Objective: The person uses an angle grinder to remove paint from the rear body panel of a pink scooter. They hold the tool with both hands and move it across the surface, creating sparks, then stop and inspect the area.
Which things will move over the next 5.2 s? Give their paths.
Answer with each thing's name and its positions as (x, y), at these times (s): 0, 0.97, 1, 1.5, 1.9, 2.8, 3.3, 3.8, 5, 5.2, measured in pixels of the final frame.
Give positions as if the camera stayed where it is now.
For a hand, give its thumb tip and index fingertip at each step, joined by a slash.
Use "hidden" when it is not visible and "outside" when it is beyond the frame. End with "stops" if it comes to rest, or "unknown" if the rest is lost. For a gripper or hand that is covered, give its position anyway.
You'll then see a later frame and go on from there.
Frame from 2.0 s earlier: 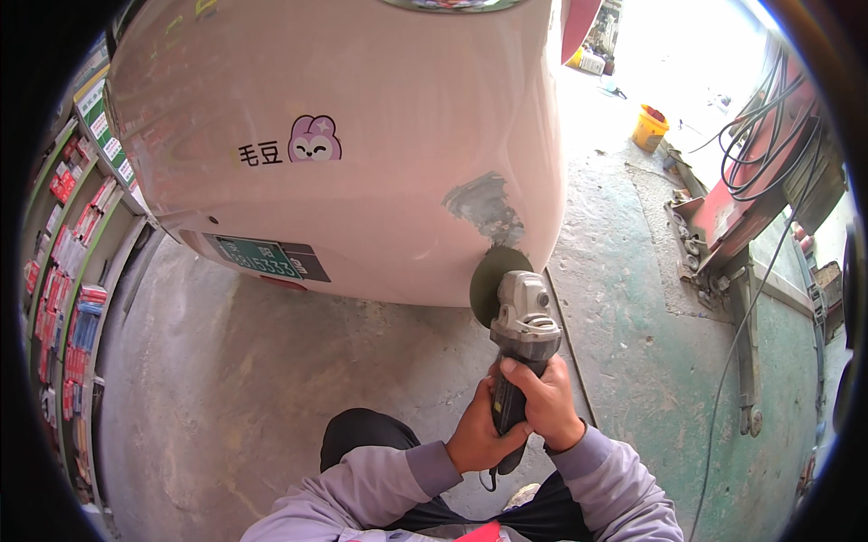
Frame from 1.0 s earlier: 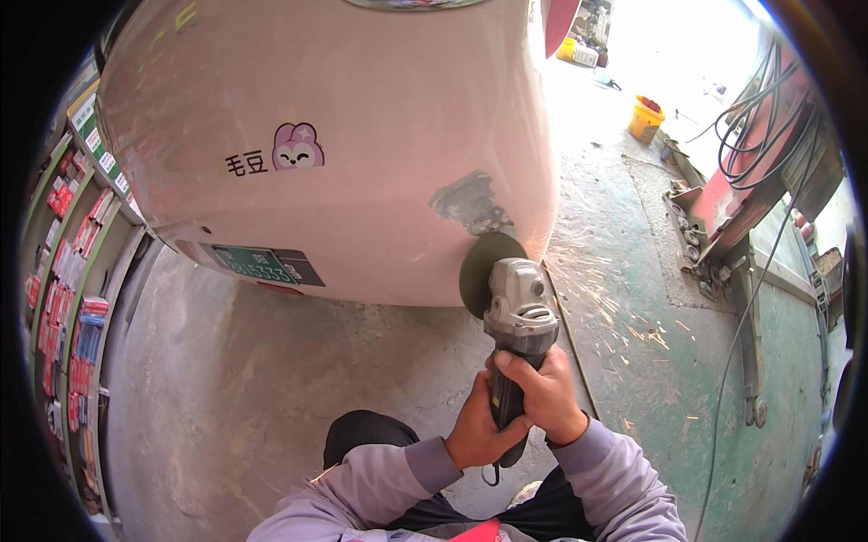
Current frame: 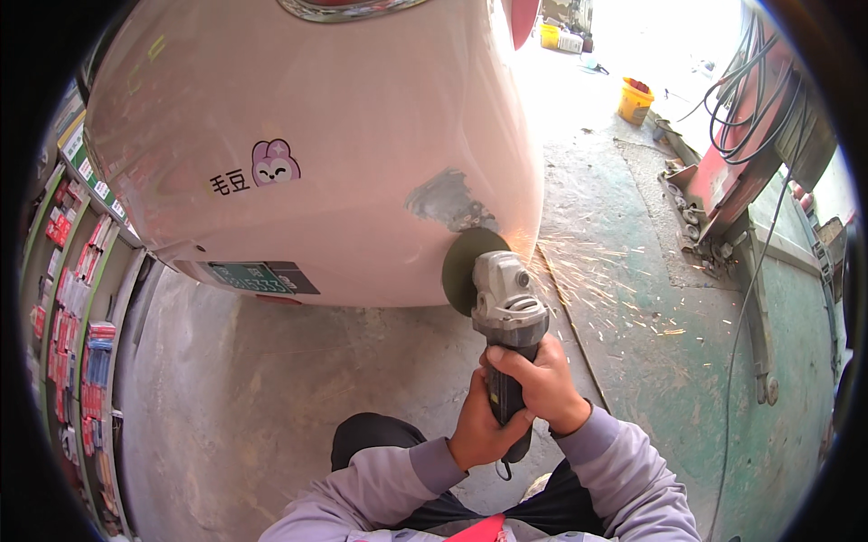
black and silver angle grinder: (510, 327) (512, 332) (512, 332) (517, 333) (514, 325) (501, 339) (487, 331) (490, 334) (491, 332) (489, 326)
right hand: (492, 356)/(491, 347) (495, 359)/(492, 351) (495, 359)/(493, 352) (503, 355)/(499, 351) (499, 353)/(495, 348) (485, 369)/(484, 351) (471, 365)/(471, 338) (476, 365)/(476, 345) (475, 363)/(476, 344) (469, 360)/(472, 338)

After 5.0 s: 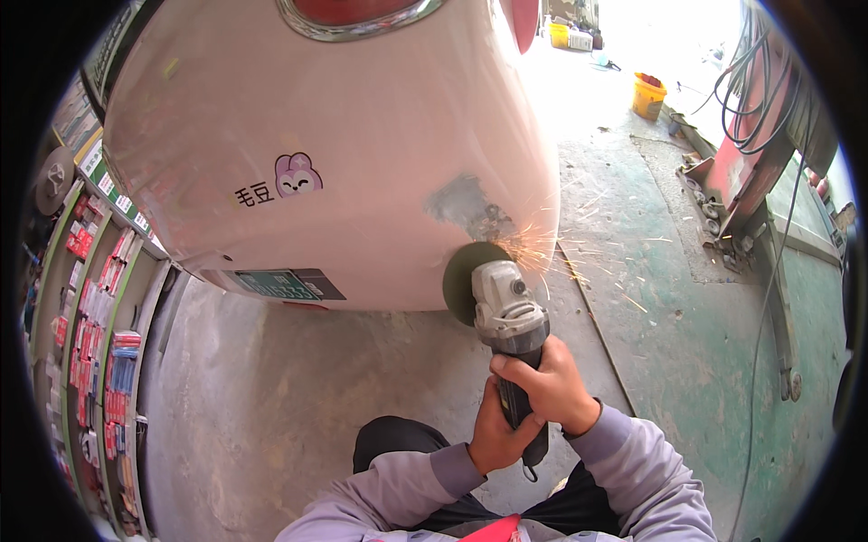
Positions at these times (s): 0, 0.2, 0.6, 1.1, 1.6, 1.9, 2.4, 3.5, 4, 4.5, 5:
black and silver angle grinder: (513, 332) (510, 327) (497, 325) (484, 317) (536, 331) (581, 360) (586, 365) (525, 342) stops
left hand: (544, 412)/(519, 370) (543, 410)/(517, 366) (535, 410)/(506, 354) (530, 407)/(498, 348) (548, 420)/(528, 365) (568, 439)/(557, 391) (574, 439)/(563, 394) (544, 428)/(537, 380) stops
right hand: (497, 363)/(499, 345) (491, 360)/(494, 338) (474, 359)/(481, 327) (464, 357)/(474, 324) (512, 363)/(517, 346) (560, 376)/(558, 373) (567, 380)/(564, 381) (502, 372)/(512, 348) stops

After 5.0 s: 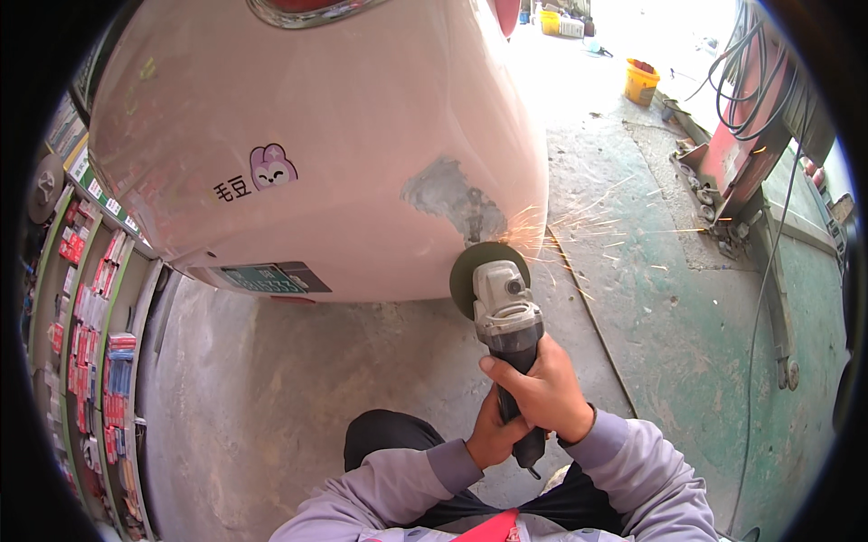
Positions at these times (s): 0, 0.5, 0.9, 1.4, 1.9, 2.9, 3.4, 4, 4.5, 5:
black and silver angle grinder: (509, 331) (515, 324) (516, 326) (513, 325) (531, 337) (520, 329) (518, 324) (519, 321) (524, 328) (546, 336)
left hand: (534, 418)/(530, 373) (536, 413)/(527, 369) (536, 415)/(523, 370) (534, 416)/(520, 373) (540, 426)/(523, 384) (533, 417)/(514, 375) stops
right hand: (486, 363)/(501, 338) (494, 356)/(502, 344) (500, 355)/(503, 349) (497, 356)/(499, 349) (516, 365)/(511, 358) (507, 356)/(502, 355) (504, 353)/(500, 350) (503, 350)/(500, 347) (509, 351)/(504, 349) (536, 357)/(524, 351)

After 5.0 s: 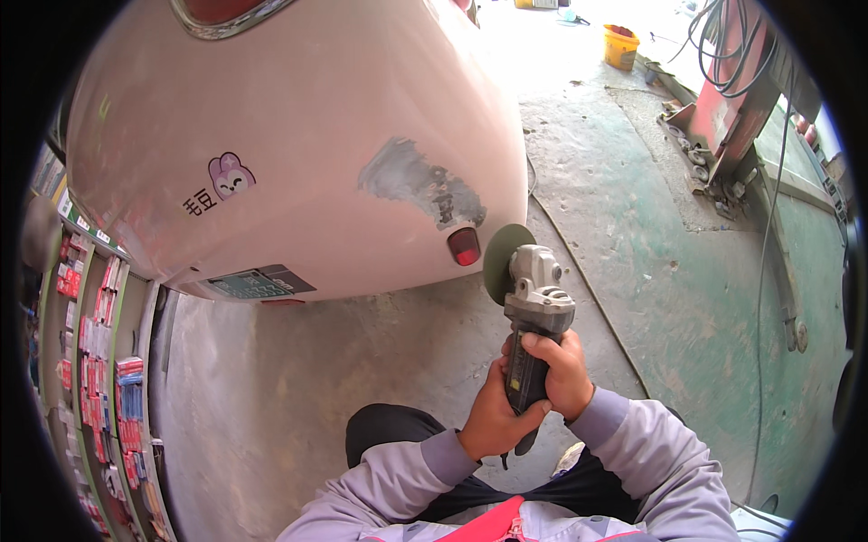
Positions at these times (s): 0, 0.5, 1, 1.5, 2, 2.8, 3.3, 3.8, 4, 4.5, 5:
black and silver angle grinder: (537, 314) (547, 319) (545, 320) (550, 322) (569, 312) (536, 293) (533, 289) stops
left hand: (544, 404)/(520, 357) (553, 405)/(527, 359) (553, 402)/(534, 363) (555, 399)/(543, 369) (557, 394)/(542, 353) (506, 306)/(544, 298) (505, 300)/(543, 288) stops
right hand: (527, 338)/(515, 332) (537, 336)/(525, 335) (528, 338)/(526, 337) (532, 335)/(529, 338) (553, 326)/(544, 322) (517, 331)/(539, 295) (516, 332)/(539, 289) stops

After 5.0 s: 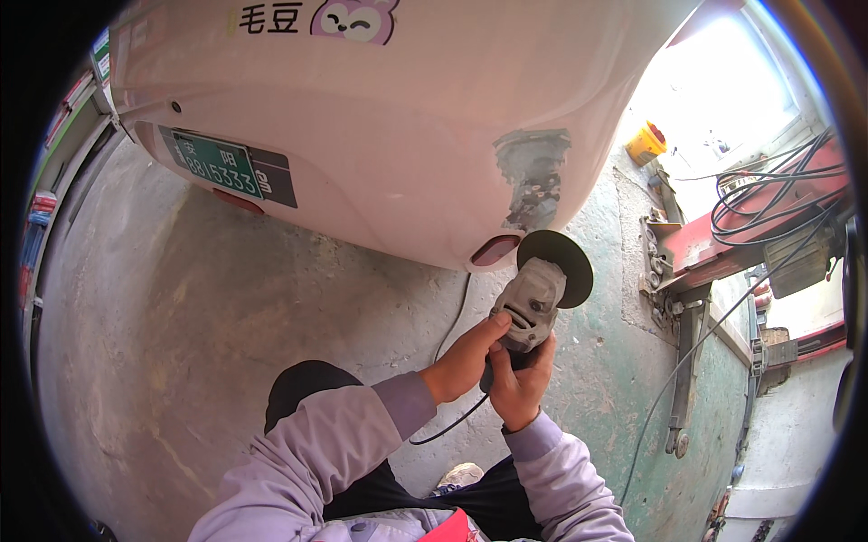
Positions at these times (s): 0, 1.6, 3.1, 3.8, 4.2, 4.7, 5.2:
left hand: (501, 314)/(528, 316) (504, 302)/(532, 301) stops

